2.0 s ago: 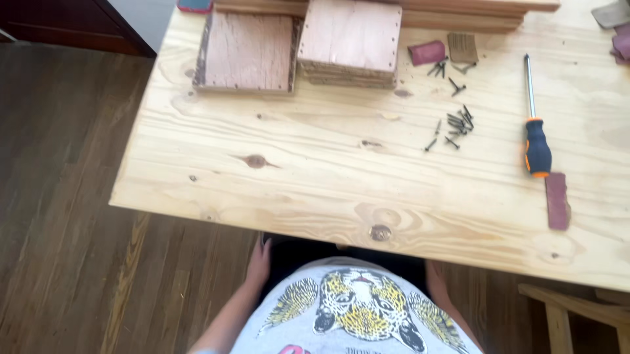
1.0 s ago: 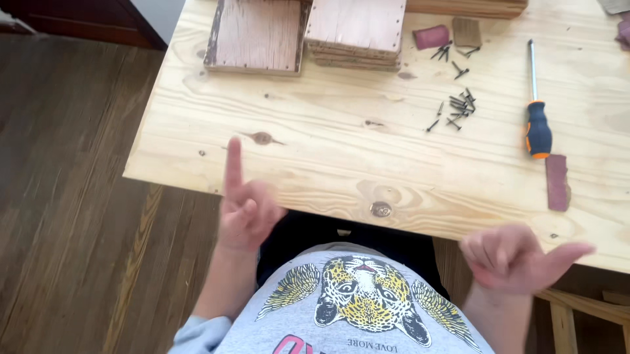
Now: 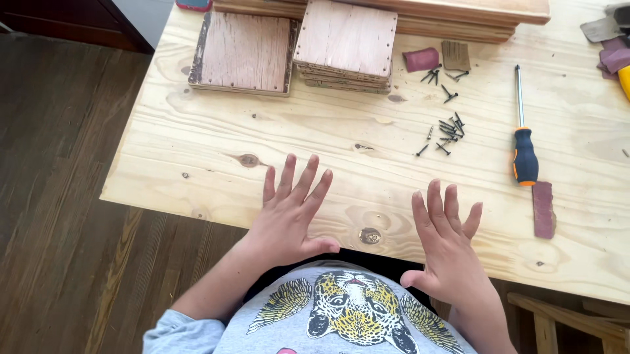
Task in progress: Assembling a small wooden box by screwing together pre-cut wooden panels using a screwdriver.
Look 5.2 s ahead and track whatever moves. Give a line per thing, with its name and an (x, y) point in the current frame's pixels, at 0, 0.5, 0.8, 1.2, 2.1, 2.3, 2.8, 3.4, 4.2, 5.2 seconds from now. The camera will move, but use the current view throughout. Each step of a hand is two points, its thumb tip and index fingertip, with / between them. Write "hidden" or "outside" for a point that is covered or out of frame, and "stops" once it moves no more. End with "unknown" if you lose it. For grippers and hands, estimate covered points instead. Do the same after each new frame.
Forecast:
square plywood panel: (346, 37) (346, 37) (352, 41) (409, 223) (437, 195) (438, 195) (438, 194) (430, 200) (395, 193) (396, 196)
square plywood panel: hidden hidden hidden (367, 46) (359, 44) (364, 27) (346, 116) (342, 165) (343, 156) (363, 141)
left hand: (341, 252)/(330, 173) (335, 94)/(338, 38) (337, 77)/(333, 50) (400, 208)/(387, 206) (335, 78)/(348, 40) (339, 33)/(359, 11) (298, 115)/(304, 100) (310, 157)/(311, 142) (372, 146)/(388, 127) (369, 137)/(392, 115)
right hand: (404, 285)/(420, 196) (454, 234)/(430, 215) (456, 233)/(430, 215) (406, 254)/(470, 197) (445, 226)/(461, 204) (446, 223)/(462, 203) (439, 228)/(472, 206) (424, 247)/(454, 219) (376, 246)/(410, 208) (378, 254)/(409, 207)

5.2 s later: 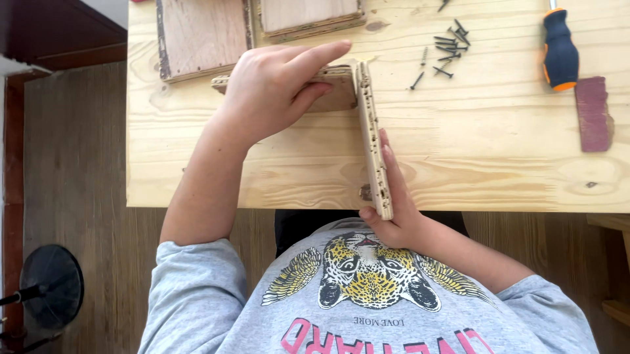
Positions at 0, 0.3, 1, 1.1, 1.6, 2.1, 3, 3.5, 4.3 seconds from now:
square plywood panel: (372, 140) (387, 134) (376, 139) (375, 141) (366, 141) (371, 139) (373, 138) (369, 137) (367, 141)
square plywood panel: (290, 90) (275, 96) (268, 98) (266, 96) (273, 89) (297, 75) (310, 76) (290, 77) (292, 84)
black screw: (416, 81) (416, 81) (416, 81) (416, 81) (416, 81) (408, 78) (374, 60) stops
left hand: (327, 80)/(341, 45) (322, 75)/(341, 34) (319, 75)/(351, 60) (319, 72)/(353, 59) (326, 67)/(358, 60) (330, 65)/(364, 57) (331, 66)/(365, 56) (328, 64)/(357, 59) (324, 68)/(355, 62)
right hand: (365, 206)/(388, 149) (387, 202)/(388, 173) (370, 204)/(402, 153) (367, 206)/(397, 149) (433, 82)/(426, 70) (412, 84)/(413, 84) (370, 63)/(379, 62) (548, 278)/(474, 272) (433, 217)/(449, 200)

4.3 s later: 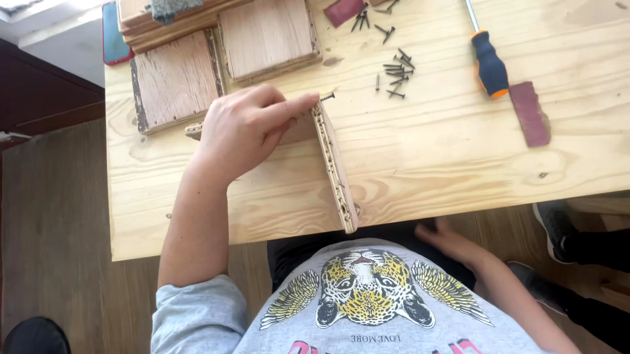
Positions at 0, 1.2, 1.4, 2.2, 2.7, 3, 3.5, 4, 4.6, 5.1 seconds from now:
black and orange screwdriver: (480, 37) (529, 18) (602, 20) (457, 62) (449, 65) (445, 58) (448, 63) (444, 63) (441, 64) (438, 66)
left hand: (287, 108)/(312, 101) (290, 110)/(315, 101) (289, 111)/(314, 103) (288, 106)/(316, 98) (290, 107)/(316, 100) (288, 108)/(313, 96) (290, 111)/(306, 86) (285, 108)/(310, 91) (285, 108)/(311, 96) (284, 110)/(311, 98)
right hand: (417, 228)/(431, 209) (552, 34)/(566, 22) (619, 31)/(616, 15) (529, 23)/(522, 34) (518, 26)/(511, 36) (530, 25)/(504, 10) (536, 9)/(512, 23) (530, 30)/(511, 10) (519, 35)/(521, 13) (532, 26)/(520, 19)

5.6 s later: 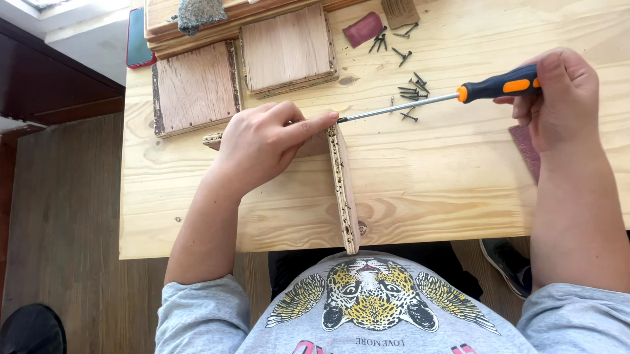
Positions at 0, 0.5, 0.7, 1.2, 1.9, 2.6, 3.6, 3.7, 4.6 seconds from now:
square plywood panel: (269, 143) (266, 145) (265, 146) (265, 145) (273, 140) (278, 130) (272, 137) stops
black and orange screwdriver: (457, 95) (529, 54) (525, 77) (511, 77) (511, 77) (511, 77) (511, 77) (511, 77) (566, 51)
black screw: hidden hidden hidden hidden (405, 78) (355, 125) (347, 128) stops
left hand: (301, 124)/(333, 118) (301, 128)/(331, 119) (303, 131)/(332, 120) (303, 129)/(331, 122) (308, 122)/(338, 114) (314, 117)/(341, 109) (312, 123)/(338, 110) (306, 122)/(338, 115) (305, 124)/(335, 116)
right hand: (550, 49)/(530, 73) (578, 86)/(602, 68) (543, 113)/(546, 98) (453, 106)/(458, 95) (411, 86)/(413, 84) (353, 131)/(360, 130) (350, 127)/(351, 133) (351, 130)/(349, 126) (573, 79)/(587, 61)

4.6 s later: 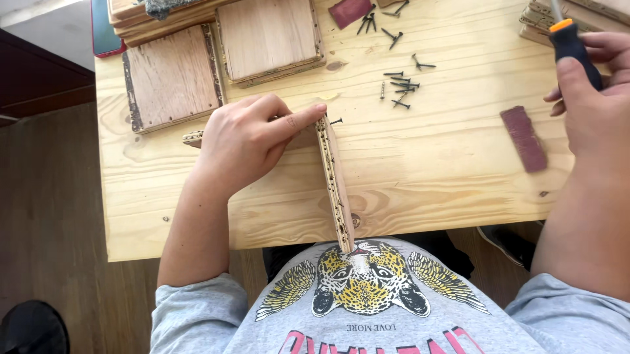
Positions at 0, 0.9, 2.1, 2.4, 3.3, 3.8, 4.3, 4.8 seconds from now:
black and orange screwdriver: (563, 29) (461, 89) (460, 93) (451, 87) (454, 95) (446, 94) (434, 95) (439, 97)
black screw: (336, 122) (336, 122) (337, 121) (337, 120) (338, 123) (340, 127) (323, 128) (326, 129)
left hand: (290, 117)/(322, 109) (286, 115)/(325, 108) (284, 118)/(323, 110) (285, 116)/(324, 109) (288, 116)/(320, 107) (294, 137)/(286, 131) (290, 133)/(330, 116) (289, 135)/(327, 120)
right hand: (569, 60)/(584, 39) (548, 58)/(537, 56) (552, 69)/(545, 59) (554, 50)/(516, 55) (529, 51)/(530, 64) (514, 75)/(515, 50) (514, 56)/(499, 64) (518, 74)/(514, 52)

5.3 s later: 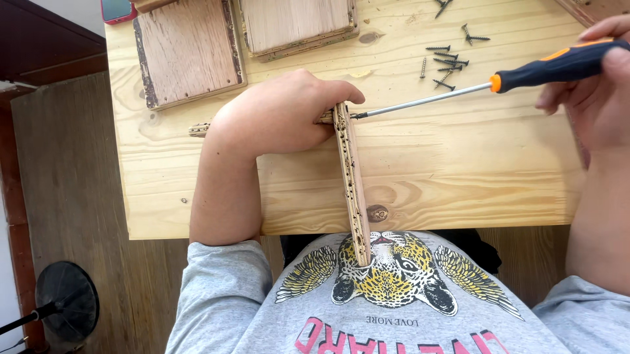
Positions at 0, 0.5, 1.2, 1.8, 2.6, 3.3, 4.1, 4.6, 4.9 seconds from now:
square plywood panel: (264, 125) (264, 126) (263, 127) (264, 126) (263, 125) (260, 127) (258, 143) (260, 130) (261, 128)
black and orange screwdriver: (490, 85) (493, 85) (487, 90) (486, 90) (483, 86) (479, 92) (553, 77) outside outside
black screw: (479, 38) (479, 38) (479, 38) (479, 38) (479, 38) (479, 38) (479, 38) (465, 41) (430, 59)
left hand: (318, 123)/(358, 101) (317, 125)/(359, 104) (319, 127)/(358, 107) (321, 126)/(355, 110) (319, 126)/(355, 110) (316, 124)/(350, 115) (299, 155)/(321, 102) (313, 135)/(314, 110) (317, 133)/(312, 107)
right hand: (605, 55)/(587, 39) (617, 39)/(584, 55) (606, 34)/(582, 63) (608, 35)/(586, 61) (578, 54)/(576, 55) (569, 55)/(572, 69) (544, 105)/(560, 84) (472, 41)/(483, 39) (433, 70)/(416, 39)

